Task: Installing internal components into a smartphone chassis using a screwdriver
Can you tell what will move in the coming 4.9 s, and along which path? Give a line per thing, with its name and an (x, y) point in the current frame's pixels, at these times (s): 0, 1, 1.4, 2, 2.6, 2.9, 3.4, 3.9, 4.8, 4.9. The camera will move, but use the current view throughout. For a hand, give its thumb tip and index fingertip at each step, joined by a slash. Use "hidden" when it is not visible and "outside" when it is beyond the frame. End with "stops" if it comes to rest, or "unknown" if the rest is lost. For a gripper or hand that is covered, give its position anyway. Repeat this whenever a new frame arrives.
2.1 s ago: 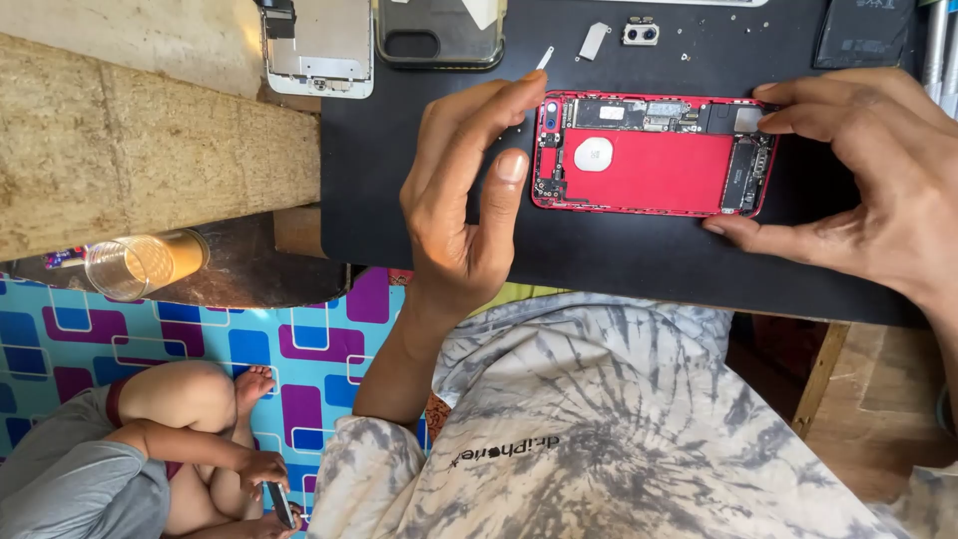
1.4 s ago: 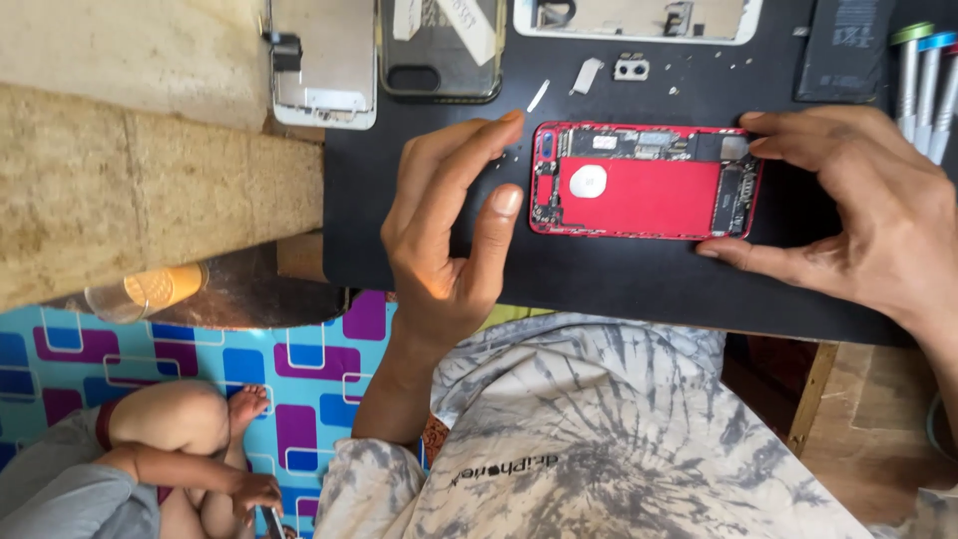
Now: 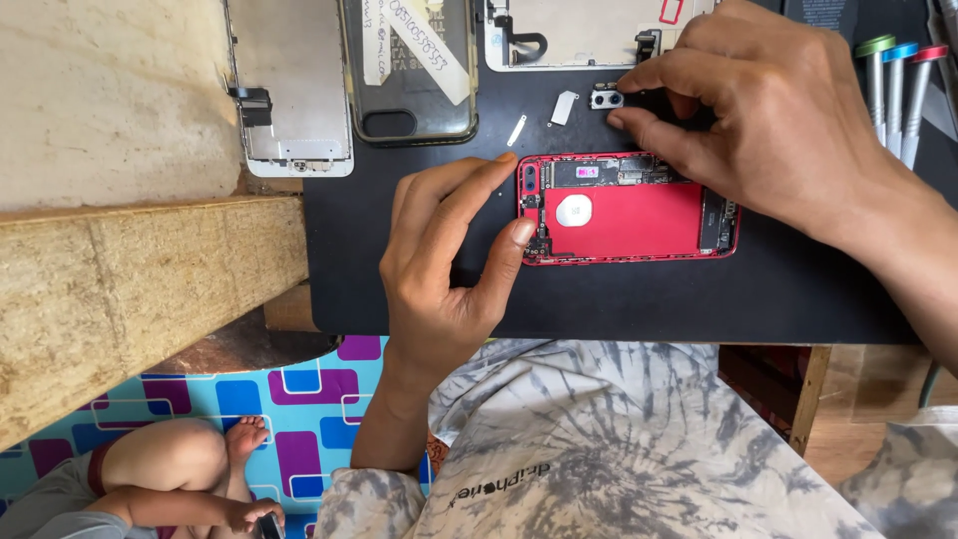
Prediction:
dual-lens camera module: (606, 99) (580, 183) (575, 209) (522, 187) (538, 181) (537, 176) (534, 167) (531, 168) (534, 169) (540, 165)
left hand: (531, 223)/(510, 164) (564, 230)/(564, 173) (560, 247)/(579, 207) (524, 221)/(509, 185) (546, 208)/(524, 182) (542, 202)/(525, 176) (535, 183)/(518, 159) (528, 189)/(521, 163) (520, 195)/(526, 158) (521, 195)/(527, 158)
right hand: (633, 107)/(644, 87) (600, 175)/(609, 160) (589, 211)/(598, 190) (636, 182)/(631, 155) (578, 188)/(571, 184) (566, 181)/(570, 173) (564, 173)/(559, 162) (560, 176)/(551, 165) (562, 170)/(559, 165) (566, 160)/(567, 161)

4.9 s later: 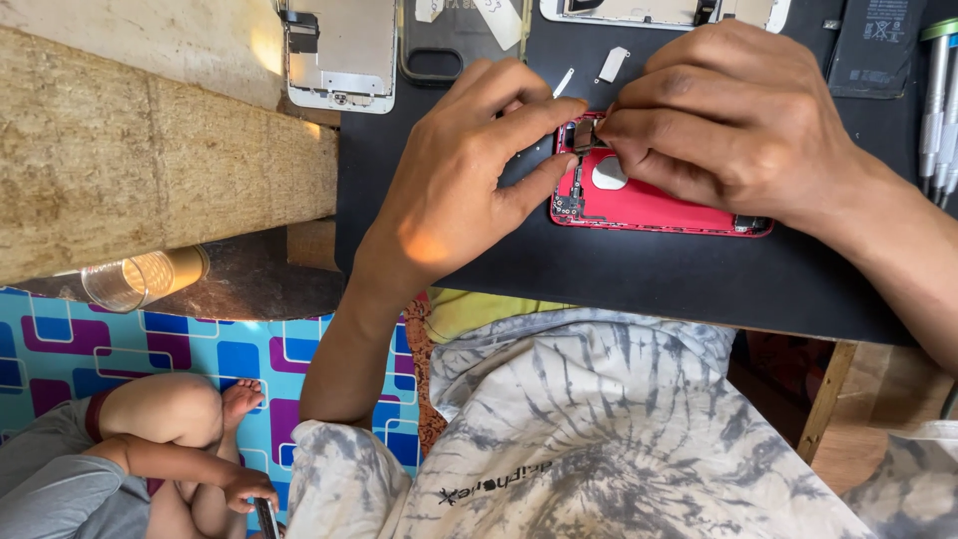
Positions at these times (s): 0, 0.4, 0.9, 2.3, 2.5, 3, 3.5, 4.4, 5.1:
dual-lens camera module: (585, 133) (624, 155) (672, 189) (697, 174) (693, 179) (697, 179) (701, 142) (696, 99) (656, 58)
left hand: (567, 157)/(581, 114) (588, 153)/(622, 124) (649, 190)/(644, 177) (661, 183)/(665, 160) (662, 189)/(661, 170) (662, 186)/(657, 176) (651, 56)/(639, 64) (611, 79)/(606, 84) (575, 133)/(582, 127)
right hand: (614, 129)/(616, 129) (647, 143)/(656, 155) (689, 181)/(707, 185) (699, 164)/(726, 157) (694, 169)/(718, 165) (704, 167)/(724, 157) (720, 131)/(737, 129) (720, 105)/(725, 92) (685, 51)/(686, 47)

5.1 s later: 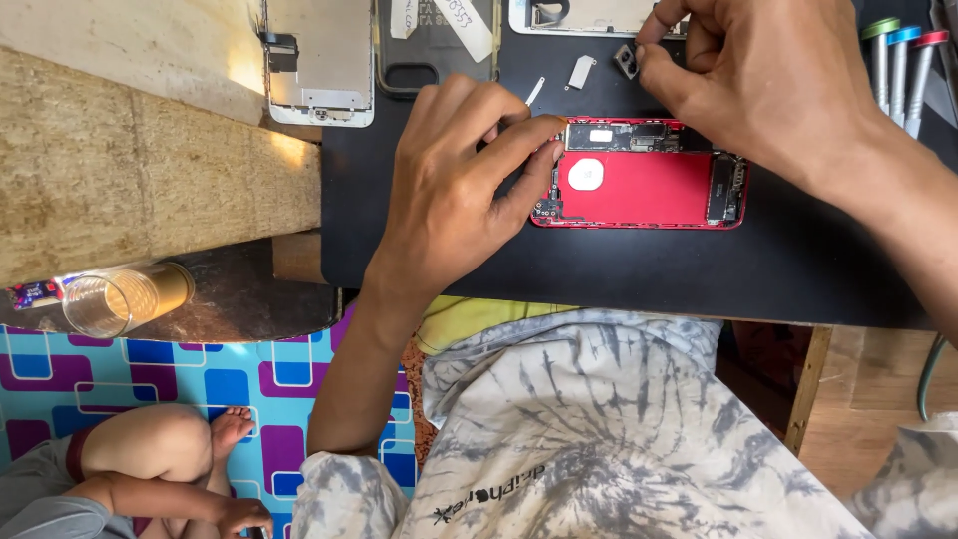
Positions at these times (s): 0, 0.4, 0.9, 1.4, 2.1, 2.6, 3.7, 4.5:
left hand: (553, 136)/(559, 129) (531, 123)/(544, 106) (535, 128)/(548, 114) (538, 128)/(545, 115) (537, 129)/(546, 119) (540, 129)/(545, 123) (542, 145)/(550, 125) (537, 150)/(551, 130)
right hand: (656, 54)/(656, 50) (606, 150)/(599, 136) (587, 144)/(590, 139) (592, 148)/(585, 134) (603, 150)/(576, 137) (608, 142)/(572, 130) (603, 151)/(590, 140) (711, 56)/(710, 27)

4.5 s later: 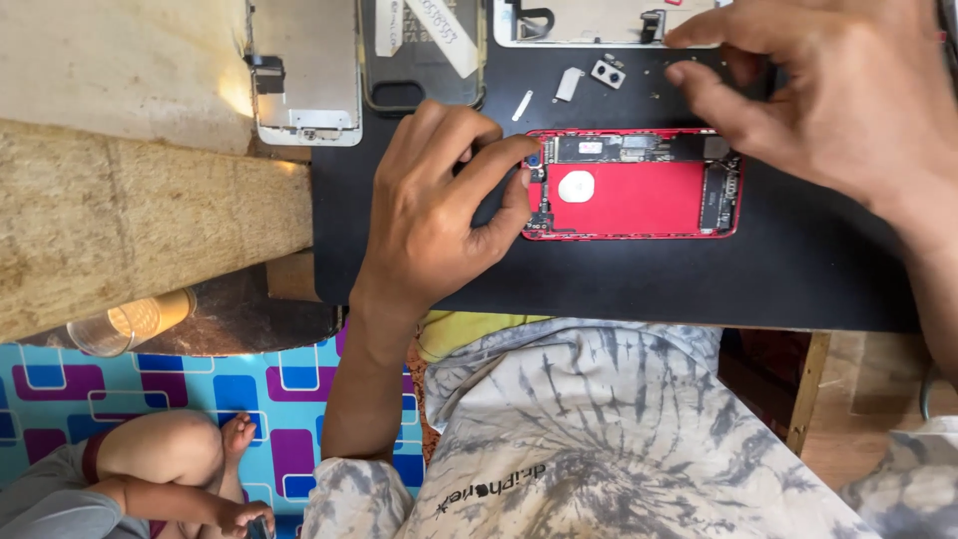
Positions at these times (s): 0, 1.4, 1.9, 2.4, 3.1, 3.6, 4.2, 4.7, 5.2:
dual-lens camera module: (608, 73) (627, 68) (619, 107) (636, 90) (671, 46) (572, 137) (534, 151) stops
left hand: (521, 167)/(533, 148) (518, 152)/(536, 136) (596, 119)/(597, 114) (607, 99)/(607, 97) (584, 72)/(586, 65) (512, 137)/(519, 120) (513, 166)/(522, 149) (519, 166)/(523, 162) (518, 170)/(526, 161)
right hand: (695, 65)/(692, 36) (665, 72)/(653, 67) (654, 98)/(641, 89) (658, 86)/(653, 68) (687, 52)/(702, 34) (604, 139)/(605, 131) (574, 146)/(549, 141) (580, 157)/(547, 148) (581, 162)/(553, 149)

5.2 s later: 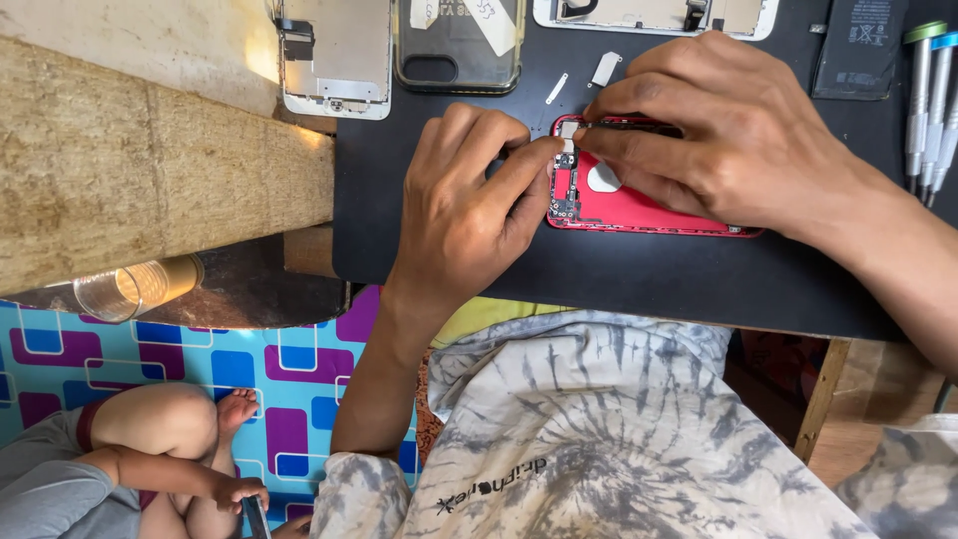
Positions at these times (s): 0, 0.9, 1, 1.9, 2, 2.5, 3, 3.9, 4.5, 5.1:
left hand: (547, 156)/(558, 146) (558, 164)/(557, 151) (558, 162)/(563, 148) (568, 163)/(564, 139) (569, 165)/(567, 144) (548, 157)/(550, 147) stops
right hand: (610, 152)/(583, 138) (611, 154)/(590, 127) (608, 155)/(589, 130) (613, 154)/(605, 132) (612, 154)/(602, 134) (599, 141)/(595, 134) (593, 141)/(583, 131) (592, 156)/(581, 143) (590, 149)/(599, 131) (594, 155)/(584, 134)

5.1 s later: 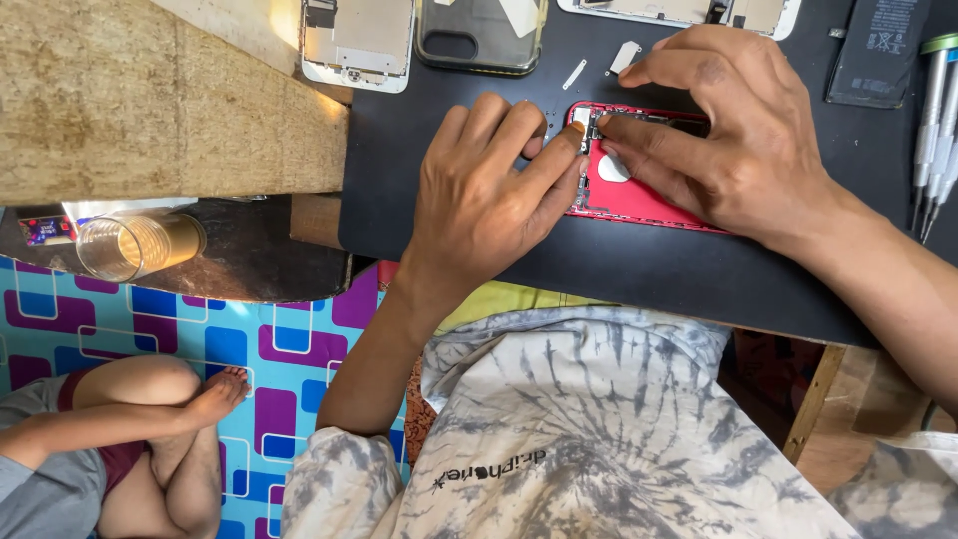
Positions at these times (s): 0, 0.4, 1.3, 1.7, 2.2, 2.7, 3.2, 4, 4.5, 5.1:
left hand: (570, 145)/(574, 128) (570, 147)/(571, 125) (573, 141)/(576, 120) (576, 134)/(578, 119) (575, 136)/(577, 117) (576, 137)/(585, 112) (577, 134)/(581, 118) (579, 132)/(590, 96) (577, 133)/(577, 107) (574, 125)/(571, 111)
right hand: (614, 141)/(607, 118) (613, 139)/(623, 121) (607, 121)/(611, 115) stops

